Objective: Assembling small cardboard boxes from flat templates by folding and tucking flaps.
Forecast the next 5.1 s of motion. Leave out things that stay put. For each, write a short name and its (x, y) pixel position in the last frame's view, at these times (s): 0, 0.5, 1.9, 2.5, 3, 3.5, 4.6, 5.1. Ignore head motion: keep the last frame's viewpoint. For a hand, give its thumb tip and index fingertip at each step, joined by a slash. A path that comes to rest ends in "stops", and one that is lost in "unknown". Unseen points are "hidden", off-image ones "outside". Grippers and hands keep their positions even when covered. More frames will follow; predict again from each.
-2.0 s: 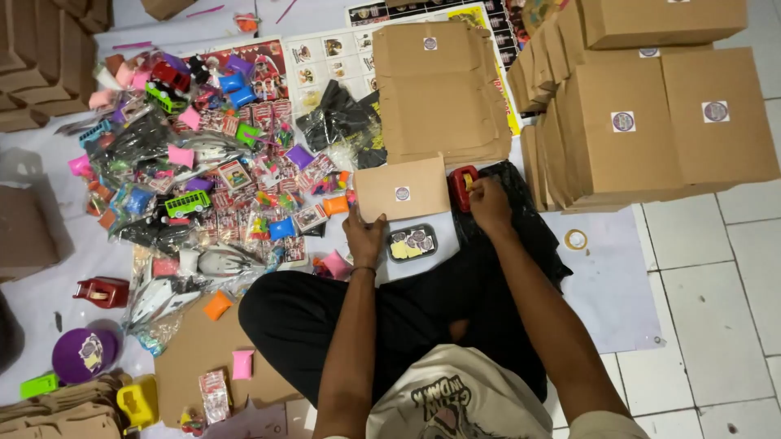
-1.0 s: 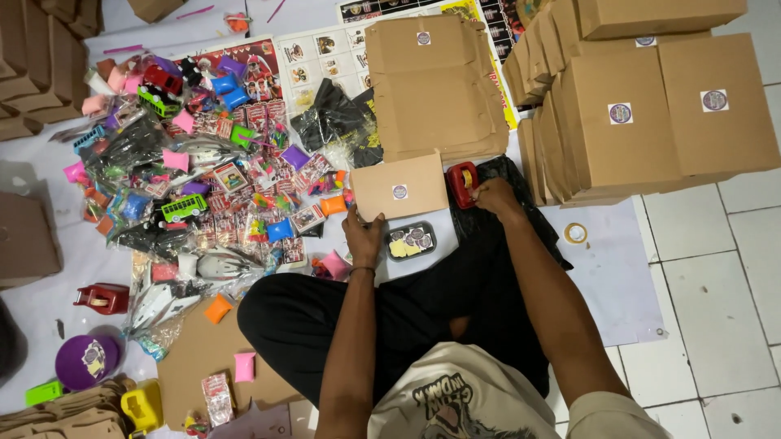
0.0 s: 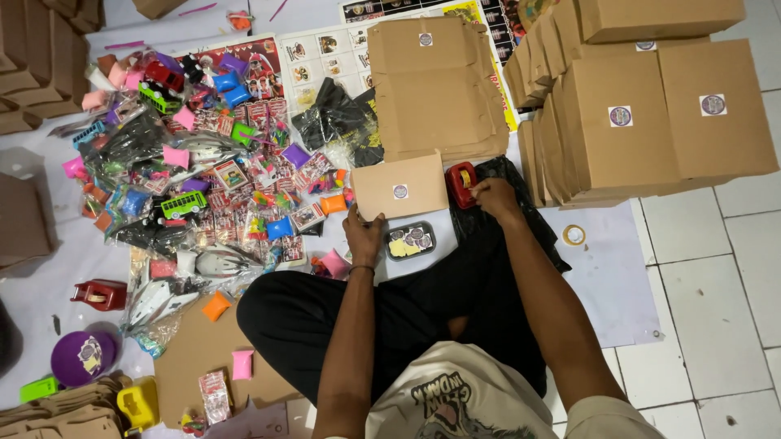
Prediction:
left hand: (384, 214)/(357, 204) (384, 214)/(358, 204) (384, 213)/(359, 204) (384, 213)/(360, 203) (384, 214)/(360, 204) (383, 214)/(359, 205) (420, 220)/(420, 218) (414, 216)/(416, 219)
right hand: (473, 192)/(474, 191) (476, 193)/(476, 190) (479, 199)/(484, 187) (482, 198)/(497, 174) (481, 195)/(501, 176) (459, 202)/(463, 190) (424, 222)/(426, 201) (422, 221)/(420, 214)

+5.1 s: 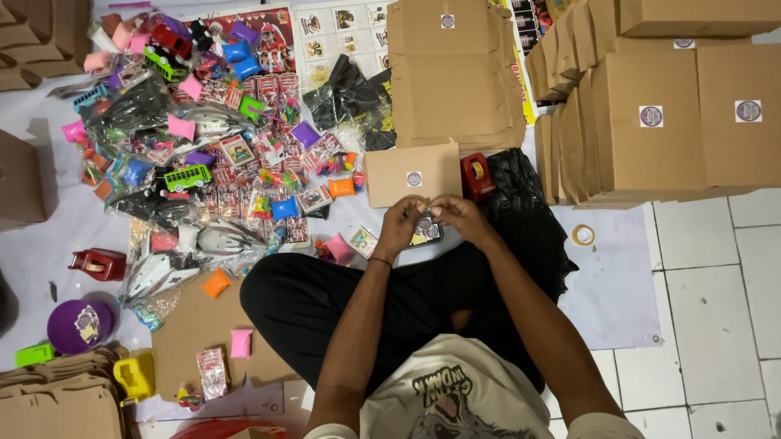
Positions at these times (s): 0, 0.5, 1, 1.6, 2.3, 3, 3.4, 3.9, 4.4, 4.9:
left hand: (426, 207)/(427, 210) (429, 208)/(431, 210) (425, 206)/(428, 210) (428, 210)/(428, 210) (395, 199)/(371, 193) (387, 186)/(362, 186) (398, 187)/(363, 172) (395, 186)/(362, 174) (387, 183)/(352, 175) (389, 184)/(352, 173)
right hand: (432, 212)/(430, 204) (434, 212)/(433, 210) (431, 213)/(429, 206) (431, 215)/(430, 212) (447, 200)/(463, 184) (451, 188)/(471, 179) (462, 187)/(469, 183) (421, 211)/(418, 212) (417, 202)/(417, 199) (416, 196)/(417, 196)

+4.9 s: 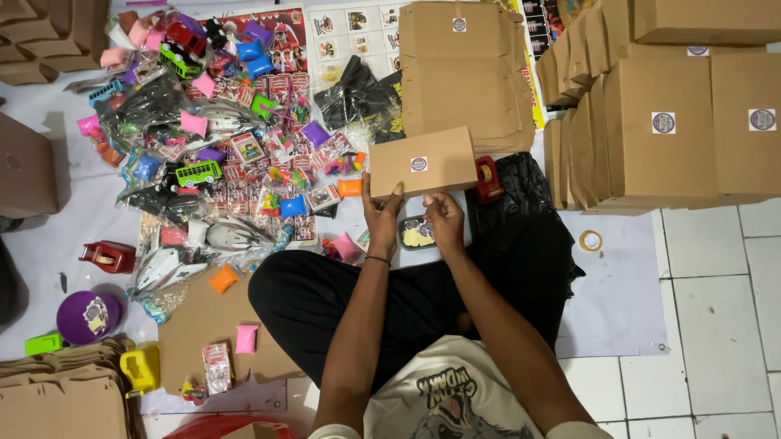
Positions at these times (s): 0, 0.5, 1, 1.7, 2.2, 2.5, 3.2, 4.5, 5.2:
folded cardboard box with sticker: (421, 163) (424, 164) (426, 166) (420, 170) (427, 181) (428, 184) (431, 183) (664, 137) outside
left hand: (399, 185)/(363, 174) (400, 185)/(366, 173) (402, 186)/(370, 173) (400, 182)/(364, 171) (411, 186)/(379, 169) (416, 189)/(385, 170) (407, 189)/(378, 170) (641, 217)/(603, 149) outside/(770, 135)
right hand: (426, 198)/(427, 198) (426, 198)/(427, 197) (427, 200)/(432, 199) (458, 205)/(495, 190) (426, 206)/(427, 187) (429, 213)/(422, 186) (483, 181)/(491, 173) (715, 196)/(746, 187) outside

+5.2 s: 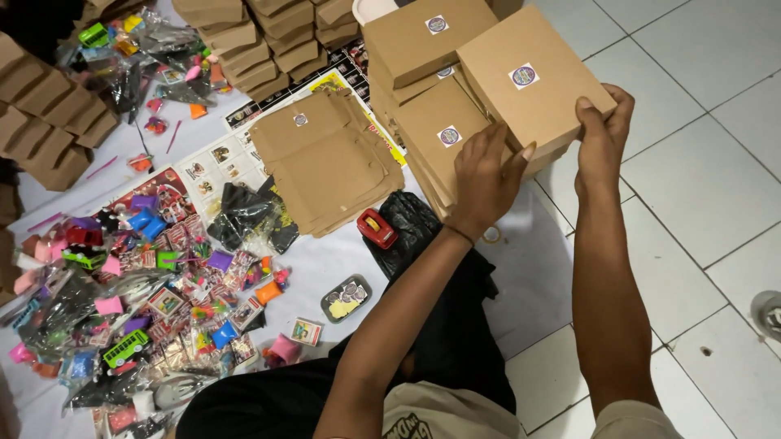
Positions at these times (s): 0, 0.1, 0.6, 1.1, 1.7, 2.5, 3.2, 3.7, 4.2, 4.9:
flat cardboard box template: (321, 159) (321, 159) (321, 159) (321, 159) (321, 159) (321, 159) (318, 161) (321, 167) (303, 134) (329, 219)
left hand: (537, 149)/(510, 125) (536, 150)/(509, 123) (528, 153)/(506, 126) (504, 177)/(491, 139) (360, 253)/(356, 240) (354, 308)/(349, 284) (358, 306)/(350, 287) (358, 306)/(351, 288) (353, 296)/(346, 278) (224, 283)/(194, 269)
right hand: (587, 101)/(605, 88) (586, 100)/(603, 85) (572, 104)/(587, 90) (582, 105)/(605, 89) (377, 198)/(375, 188) (356, 248)/(359, 248) (308, 225)/(304, 221) (313, 215)/(308, 209) (307, 150)/(293, 140) (374, 203)/(367, 191)

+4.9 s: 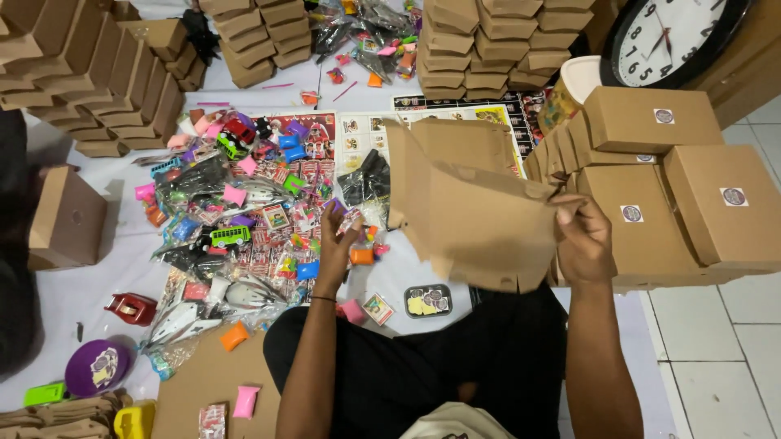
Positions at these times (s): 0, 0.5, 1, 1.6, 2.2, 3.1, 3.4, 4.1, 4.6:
flat cardboard box template: (470, 213) (456, 260) (437, 271) (437, 277) (437, 276) (425, 271) (408, 265) (421, 279) (411, 273)
left hand: (360, 223)/(334, 201) (372, 251)/(380, 242) (342, 274)/(339, 246) (355, 282)/(337, 252) (388, 283)/(345, 249) (358, 281)/(342, 248) (362, 289)/(356, 248) (408, 279)/(386, 245) (414, 270)/(407, 242)
right hand: (560, 214)/(552, 202) (554, 220)/(550, 207) (545, 263)/(550, 246) (518, 268)/(531, 241) (499, 268)/(523, 242) (511, 255)/(543, 230) (444, 261)/(454, 213) (442, 253)/(429, 243) (436, 267)/(435, 247)

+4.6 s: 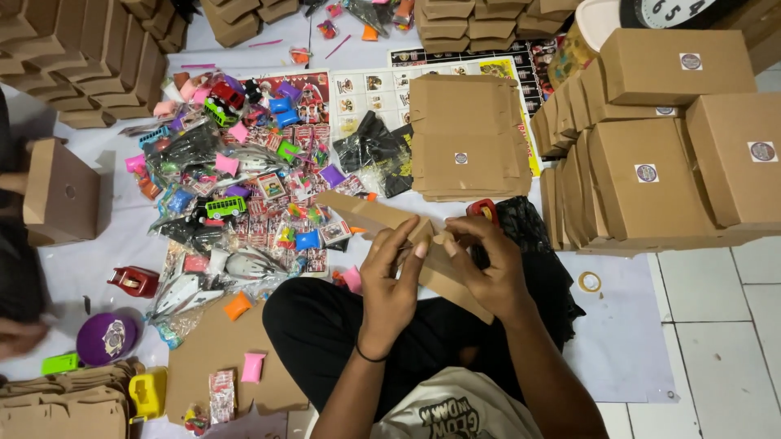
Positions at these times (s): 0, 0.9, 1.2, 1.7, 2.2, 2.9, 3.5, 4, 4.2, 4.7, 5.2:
flat cardboard box template: (421, 250) (412, 249) (400, 239) (398, 238) (395, 222) (435, 238) (440, 250) (436, 266) (439, 262) stops
left hand: (424, 247)/(416, 217) (419, 251)/(414, 227) (423, 252)/(422, 236) (431, 251)/(430, 234) (434, 251)/(432, 231) (398, 254)/(391, 237) (386, 256)/(389, 257) (356, 243)/(370, 251) (320, 244)/(325, 231) (239, 286)/(231, 284) (246, 331)/(258, 361)
right hand: (448, 244)/(448, 222) (448, 247)/(450, 230) (448, 247)/(452, 235) (447, 247)/(448, 239) (448, 246)/(446, 236) (461, 245)/(460, 233) (472, 263)/(470, 253) (467, 278)/(457, 277) (472, 274)/(467, 269) (471, 276)/(475, 262) (466, 276)/(471, 259)

